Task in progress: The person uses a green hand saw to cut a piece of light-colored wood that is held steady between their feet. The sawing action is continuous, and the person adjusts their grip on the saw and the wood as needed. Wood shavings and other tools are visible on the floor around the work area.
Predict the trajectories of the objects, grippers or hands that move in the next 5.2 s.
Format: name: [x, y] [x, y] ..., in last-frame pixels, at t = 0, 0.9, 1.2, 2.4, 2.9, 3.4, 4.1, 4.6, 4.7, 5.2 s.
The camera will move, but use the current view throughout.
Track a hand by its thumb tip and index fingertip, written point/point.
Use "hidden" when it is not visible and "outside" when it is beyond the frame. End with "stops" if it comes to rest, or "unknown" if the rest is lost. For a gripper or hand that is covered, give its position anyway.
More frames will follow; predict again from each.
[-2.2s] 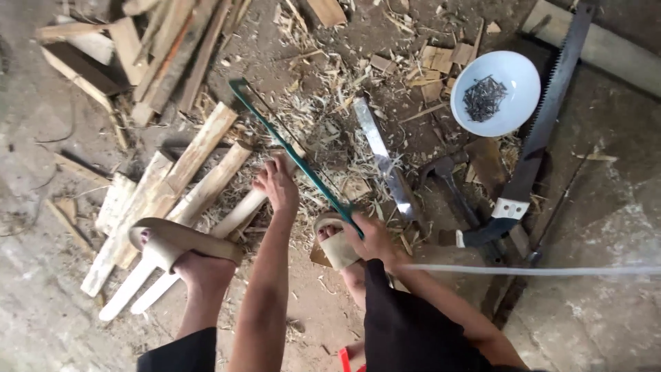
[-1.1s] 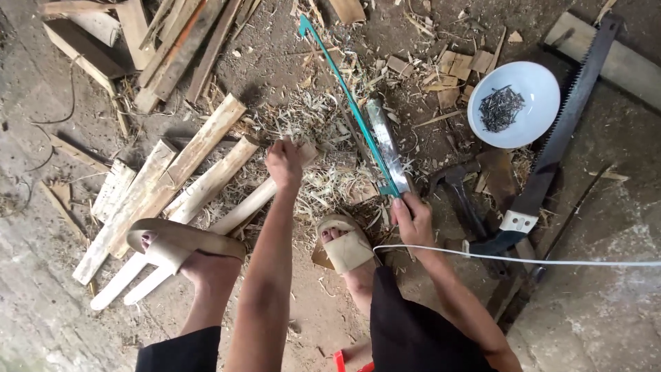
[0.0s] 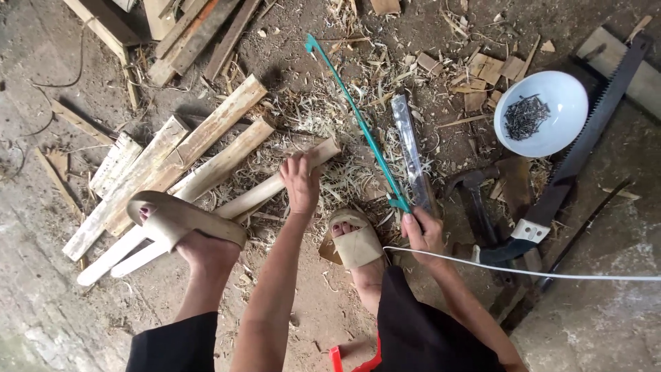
green hacksaw: [360, 122] [366, 134] [353, 131] [336, 150] [339, 153] [339, 156] [310, 112] [311, 110] [324, 128] [333, 146]
left hand: [320, 166]/[313, 151] [298, 188]/[277, 175] [294, 185]/[276, 171] [306, 167]/[301, 147] [306, 167]/[300, 146] [308, 164]/[303, 147] [307, 166]/[301, 145] stops
right hand: [407, 214]/[404, 234] [409, 221]/[405, 242] [398, 216]/[396, 239] [375, 221]/[376, 230] [379, 226]/[378, 234] [380, 225]/[382, 237] [340, 189]/[350, 198] [345, 185]/[350, 198] [360, 210]/[363, 223] [369, 219]/[371, 236]

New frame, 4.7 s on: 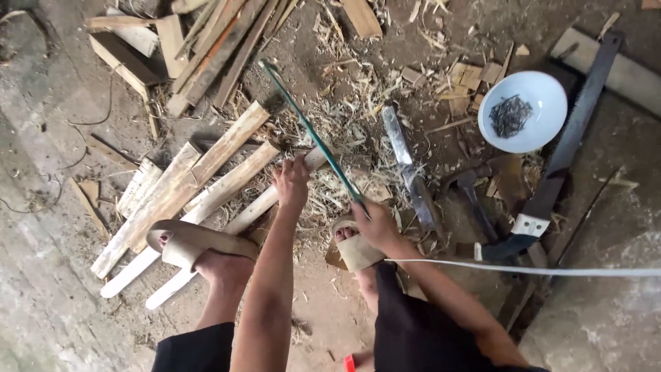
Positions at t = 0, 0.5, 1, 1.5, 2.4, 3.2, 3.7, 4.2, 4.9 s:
green hacksaw: [314, 136] [323, 152] [323, 156] [323, 155] [326, 148] [319, 133] [317, 136] [324, 145] [313, 143]
light wooden slat with rounded end: [238, 224] [236, 226] [238, 226] [239, 223] [249, 236] [247, 224] stops
left hand: [307, 179]/[300, 159] [306, 179]/[299, 159] [306, 178]/[299, 158] [305, 175]/[299, 161] [318, 182]/[309, 175] [314, 179]/[301, 167] stops
right hand: [352, 208]/[357, 221] [361, 216]/[365, 232] [362, 219]/[363, 229] [359, 219]/[366, 230] [365, 213]/[371, 226] [352, 198]/[360, 213] [343, 205]/[351, 216] [354, 212]/[359, 225] [343, 216]/[354, 227]

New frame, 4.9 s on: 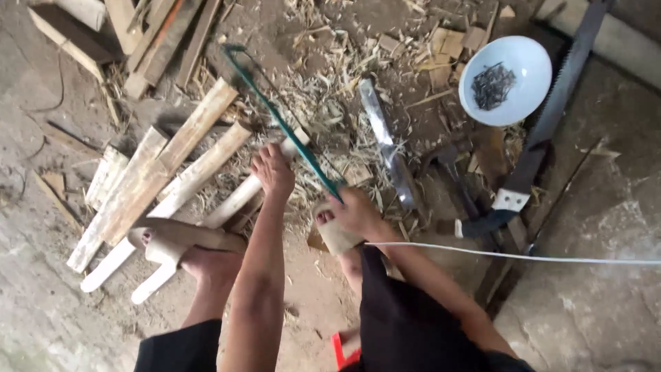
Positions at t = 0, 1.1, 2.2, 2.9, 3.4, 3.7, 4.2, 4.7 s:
green hacksaw: [284, 125] [273, 98] [301, 141] [283, 119] [268, 98] [301, 144] [281, 129] [320, 116]
right hand: [320, 201]/[332, 212] [316, 166]/[320, 175] [344, 209]/[350, 221] [322, 188]/[333, 193] [311, 166]/[321, 175] [343, 211]/[352, 221] [325, 194]/[339, 197] [371, 184]/[375, 194]

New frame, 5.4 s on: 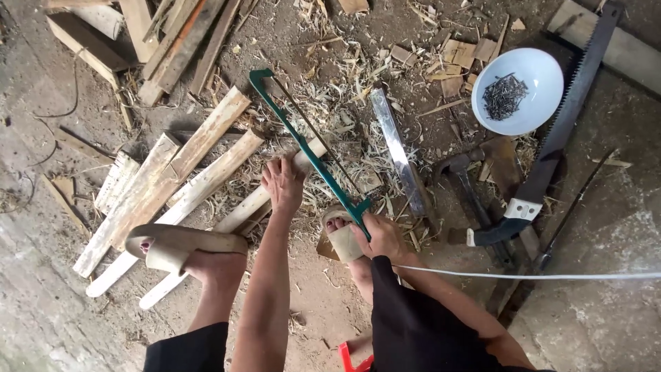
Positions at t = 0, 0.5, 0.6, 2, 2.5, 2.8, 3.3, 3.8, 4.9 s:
green hacksaw: [309, 153] [298, 135] [308, 140] [321, 165] [313, 145] [303, 125] [298, 122] [301, 129] [323, 151]
right hand: [351, 225]/[363, 229] [338, 211]/[349, 212] [349, 217]/[357, 223] [364, 233]/[373, 239] [348, 218]/[358, 228] [337, 197]/[347, 206] [335, 194]/[344, 203] [336, 204]/[346, 209] [358, 218]/[364, 233]

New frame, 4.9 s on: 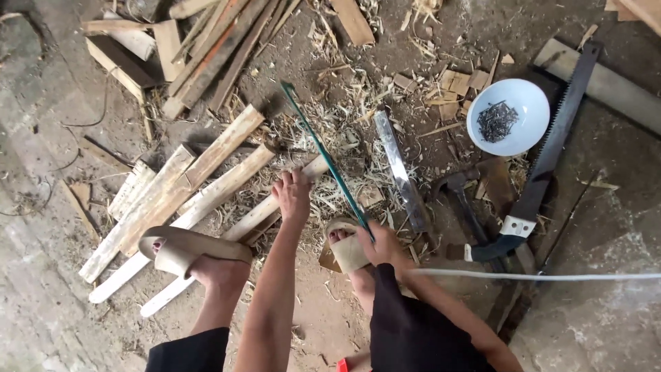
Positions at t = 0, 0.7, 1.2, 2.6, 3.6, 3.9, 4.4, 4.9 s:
green hacksaw: [328, 161] [325, 172] [323, 181] [325, 152] [322, 138] [309, 123] [322, 176] [332, 165]
right hand: [359, 224]/[364, 239] [352, 237]/[361, 245] [354, 247]/[366, 254] [356, 213]/[359, 229] [351, 196]/[354, 215] [332, 193]/[340, 204] [355, 240]/[365, 249] [384, 222]/[396, 224]

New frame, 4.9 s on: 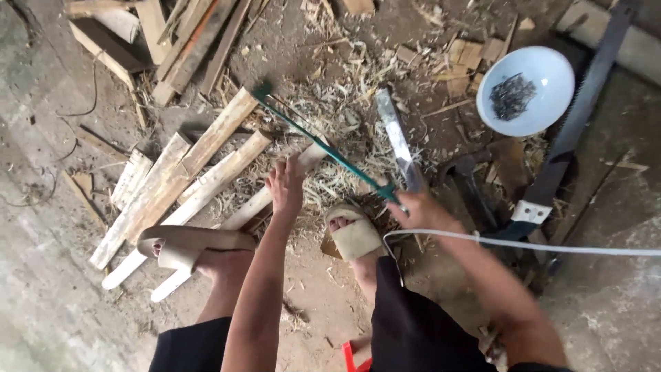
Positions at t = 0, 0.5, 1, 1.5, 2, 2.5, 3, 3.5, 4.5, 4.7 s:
green hacksaw: [329, 151] [351, 128] [319, 138] [330, 149] [325, 150] [320, 140] [309, 132] [305, 127] [293, 120] [302, 137]
right hand: [385, 211]/[399, 213] [390, 198]/[396, 204] [363, 206]/[371, 214] [370, 214]/[381, 224] [369, 212]/[380, 223] [358, 206]/[367, 218] [347, 204]/[358, 211] [344, 201]/[354, 208] [333, 190]/[345, 194] [342, 206]/[353, 209]

